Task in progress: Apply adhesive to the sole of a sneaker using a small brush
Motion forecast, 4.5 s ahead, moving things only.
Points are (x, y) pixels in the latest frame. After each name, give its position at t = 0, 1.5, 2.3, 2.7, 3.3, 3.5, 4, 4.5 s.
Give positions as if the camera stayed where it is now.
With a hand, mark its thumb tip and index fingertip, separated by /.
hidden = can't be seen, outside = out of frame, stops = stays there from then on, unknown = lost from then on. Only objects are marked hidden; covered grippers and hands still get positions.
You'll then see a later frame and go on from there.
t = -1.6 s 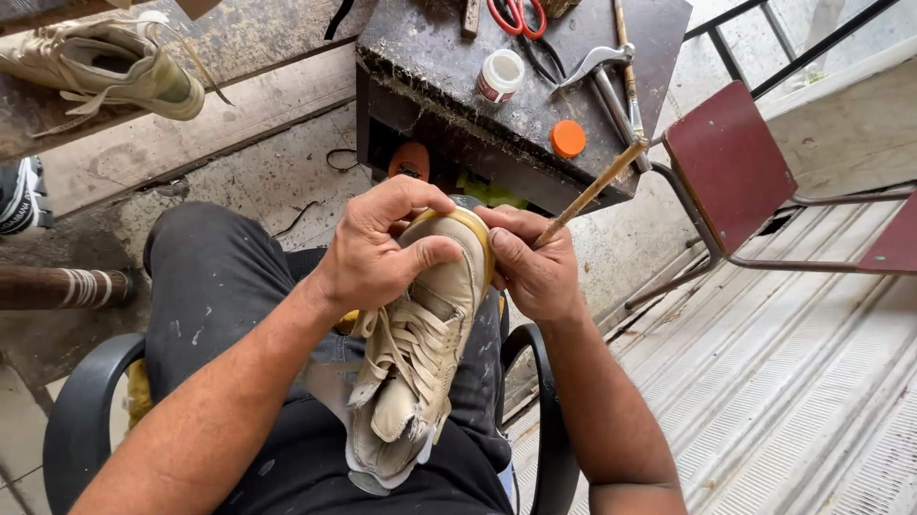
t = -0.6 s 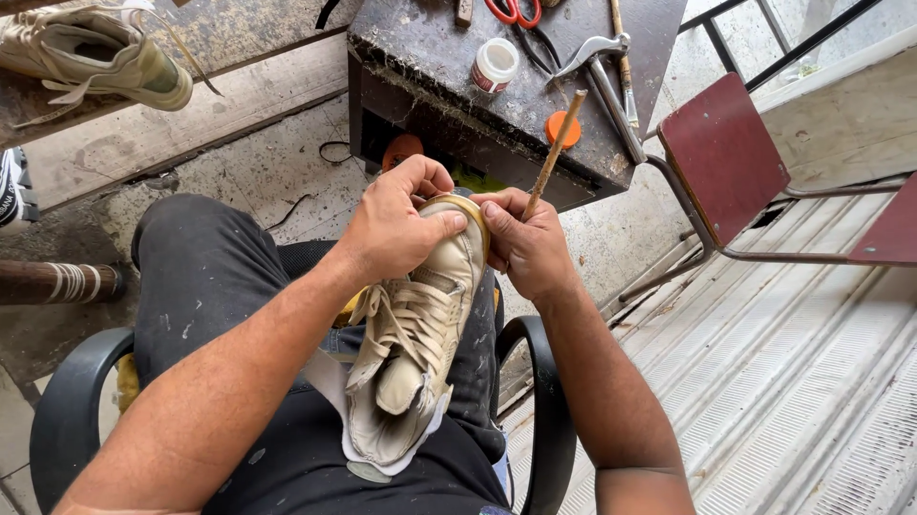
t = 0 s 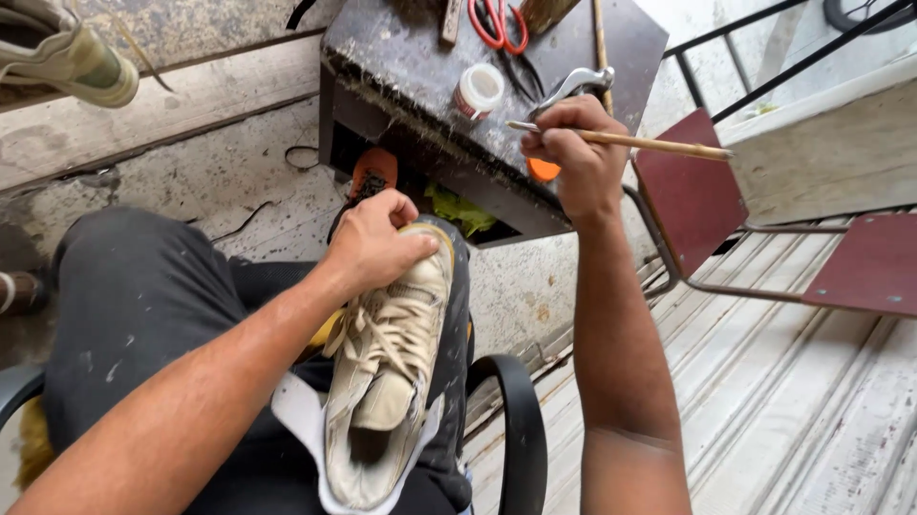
small wooden-handled glue brush: (619, 139) (585, 214) (541, 237) (547, 271) (578, 253) (566, 255) (532, 260) (564, 259)
left hand: (429, 246)/(414, 222) (433, 247)/(409, 246) (429, 245)/(407, 243) (430, 247)/(404, 244) (418, 225)/(417, 242) (425, 237)/(423, 241) stops
right hand: (547, 130)/(544, 127) (515, 219)/(532, 214) (465, 228)/(480, 228) (472, 246)/(480, 257) (511, 229)/(527, 236) (497, 238)/(514, 242) (461, 241)/(475, 246) (491, 239)/(495, 249)

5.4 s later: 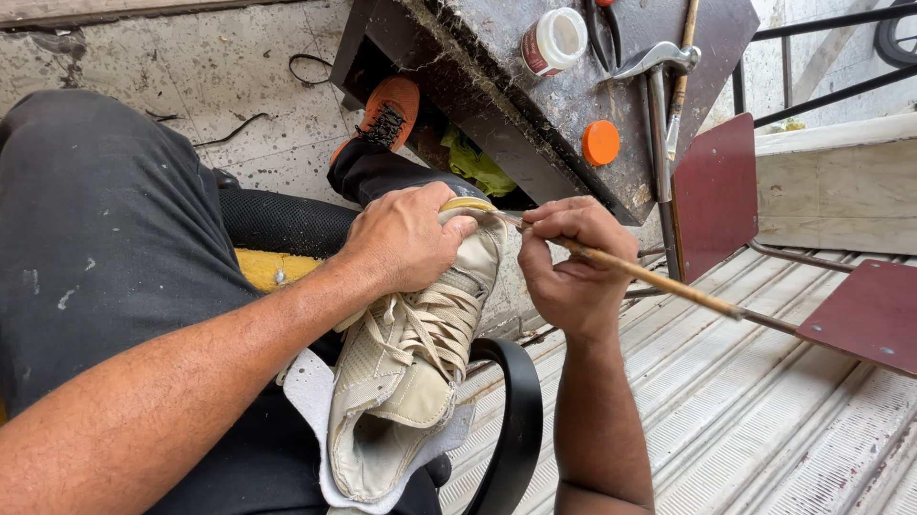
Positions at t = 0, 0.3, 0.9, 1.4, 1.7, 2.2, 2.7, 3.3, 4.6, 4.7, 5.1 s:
beige sneaker with yellow sole edge: (410, 349) (410, 349) (410, 348) (412, 329) (430, 369) (428, 417) (429, 415) (423, 403) (440, 429) (436, 418) (416, 364)
small wooden-handled glue brush: (616, 262) (631, 253) (586, 269) (631, 226) (597, 235) (587, 251) (618, 312) (579, 325) (611, 285) (608, 280) (559, 221)
left hand: (462, 221)/(452, 215) (463, 219)/(452, 212) (463, 218)/(451, 214) (489, 230)/(470, 174) (499, 328)/(515, 214) (506, 377)/(532, 276) (492, 367)/(532, 268) (507, 335)/(522, 277) (546, 358)/(544, 317) (535, 340)/(538, 297) (519, 276)/(497, 231)
right hand: (527, 224)/(536, 240) (534, 219)/(542, 232) (504, 228)/(510, 244) (582, 258)/(580, 259) (556, 256)/(530, 215) (543, 285)/(518, 275) (524, 385)/(557, 245) (498, 321)/(542, 249) (563, 304)/(554, 337) (565, 305)/(536, 305) (531, 223)/(505, 250)

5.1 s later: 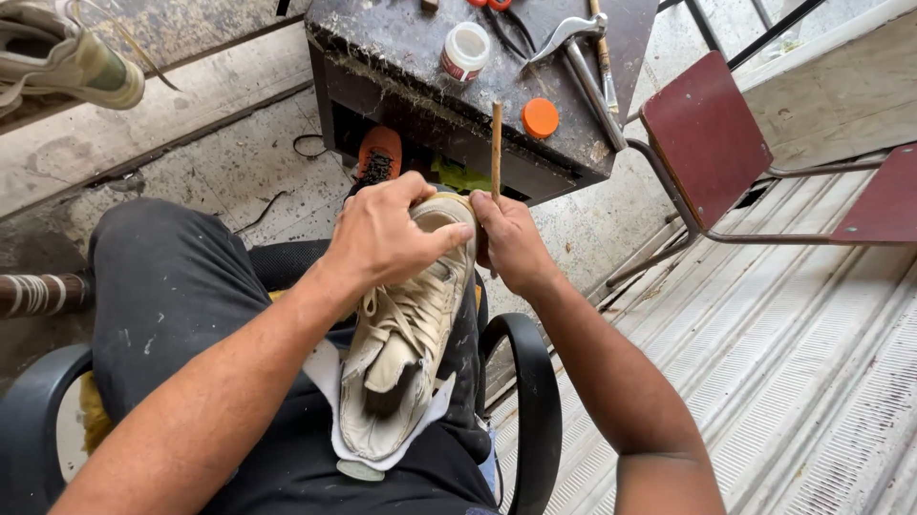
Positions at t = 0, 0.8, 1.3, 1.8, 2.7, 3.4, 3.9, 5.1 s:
beige sneaker with yellow sole edge: (403, 329) (398, 321) (395, 311) (396, 300) (393, 321) stops
small wooden-handled glue brush: (496, 183) (617, 120) (538, 34) (550, 19) (548, 215) (534, 216) (526, 224) (558, 220)
left hand: (456, 229)/(434, 200) (439, 212)/(413, 199) (431, 215)/(403, 203) (428, 210)/(417, 201) (426, 214)/(418, 206) stops
right hand: (473, 191)/(460, 221) (557, 112)/(542, 123) (488, 38)/(491, 29) (501, 28)/(511, 18) (478, 207)/(501, 205) (462, 202)/(482, 209) (457, 201)/(475, 212) (489, 224)/(511, 225)

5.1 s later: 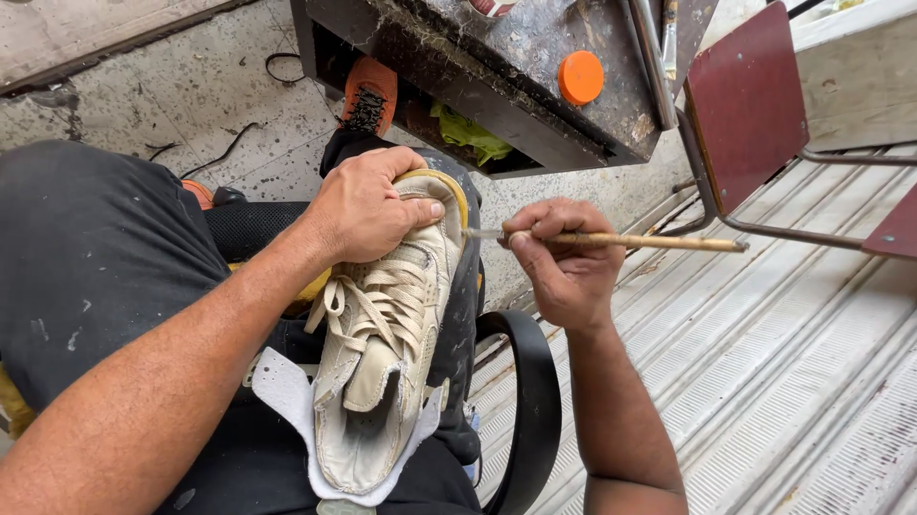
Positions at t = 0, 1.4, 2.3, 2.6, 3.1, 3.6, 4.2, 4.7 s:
beige sneaker with yellow sole edge: (383, 329) (339, 446) outside outside outside outside outside (346, 502)
small wooden-handled glue brush: (606, 239) (445, 295) outside outside (601, 419) (557, 339) (506, 338) (518, 383)
left hand: (434, 209)/(430, 187) (354, 361)/(335, 246) outside/(398, 409) outside/(451, 453) outside/(463, 437) (511, 485)/(484, 404) (534, 492)/(508, 422) (421, 393)/(405, 309)
right hand: (515, 232)/(542, 237) (413, 315)/(367, 298) outside outside (546, 450)/(471, 385) (513, 374)/(503, 380) (475, 381)/(547, 409) (454, 416)/(421, 377)

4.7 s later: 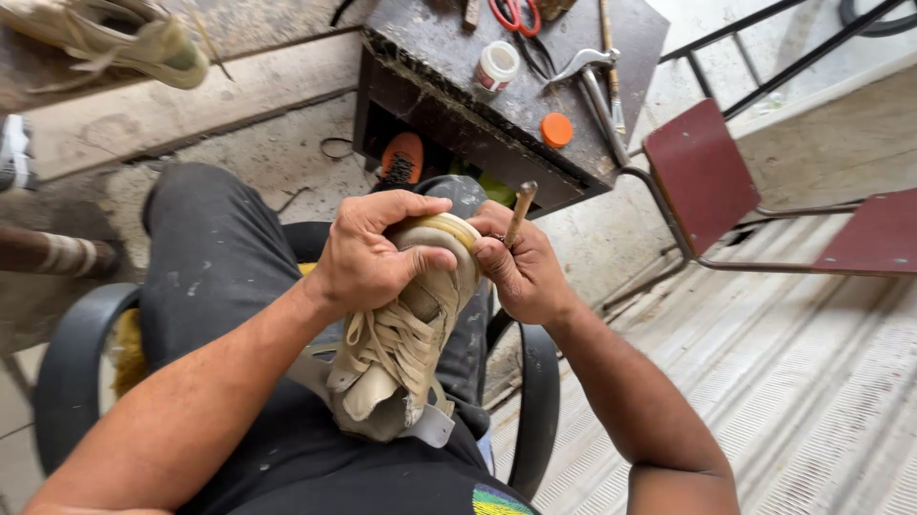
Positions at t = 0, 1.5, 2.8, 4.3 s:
beige sneaker with yellow sole edge: (404, 326) (377, 299) (392, 293) (387, 279)
small wooden-handled glue brush: (512, 233) (448, 235) (460, 224) (588, 247)
left hand: (453, 257)/(445, 206) (399, 258)/(355, 182) (426, 226)/(378, 173) (416, 248)/(390, 174)
right hand: (475, 241)/(453, 246) (404, 255)/(399, 222) (435, 210)/(425, 233) (538, 246)/(549, 213)

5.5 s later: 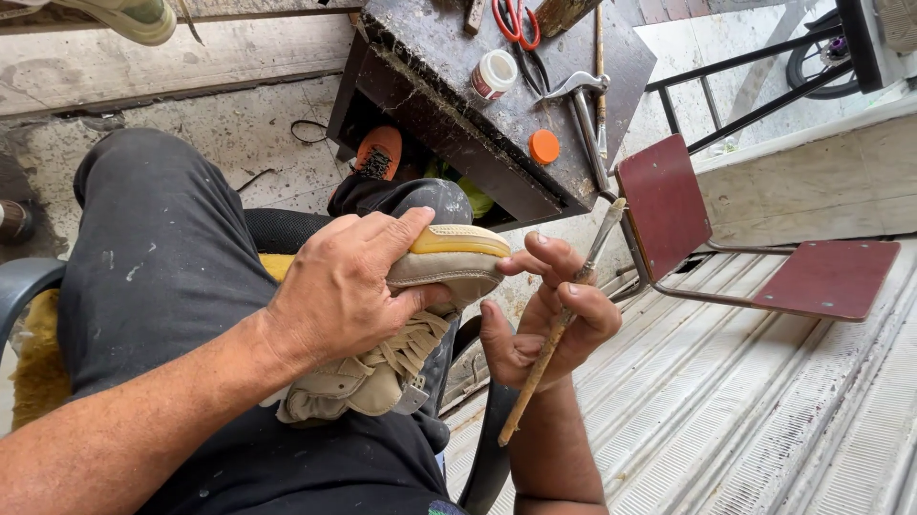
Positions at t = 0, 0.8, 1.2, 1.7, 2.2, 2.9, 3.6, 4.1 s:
beige sneaker with yellow sole edge: (387, 322) (405, 329) (390, 320) (385, 321) (379, 286) (405, 232) (405, 227) (413, 221)
small wooden-handled glue brush: (562, 322) (524, 310) (543, 302) (488, 288) (513, 291) (506, 303) (575, 303) (605, 144)
left hand: (453, 291)/(434, 212) (442, 305)/(424, 221) (423, 331)/(407, 186) (392, 326)/(363, 281) (386, 295)/(394, 238) (420, 323)/(451, 266) (445, 299)/(473, 269) (462, 292)/(485, 274)
right hand: (481, 305)/(568, 293) (484, 290)/(513, 275) (490, 277)/(535, 268) (438, 287)/(468, 260) (461, 301)/(494, 255) (463, 289)/(501, 269) (546, 276)/(545, 263) (555, 127)/(555, 122)

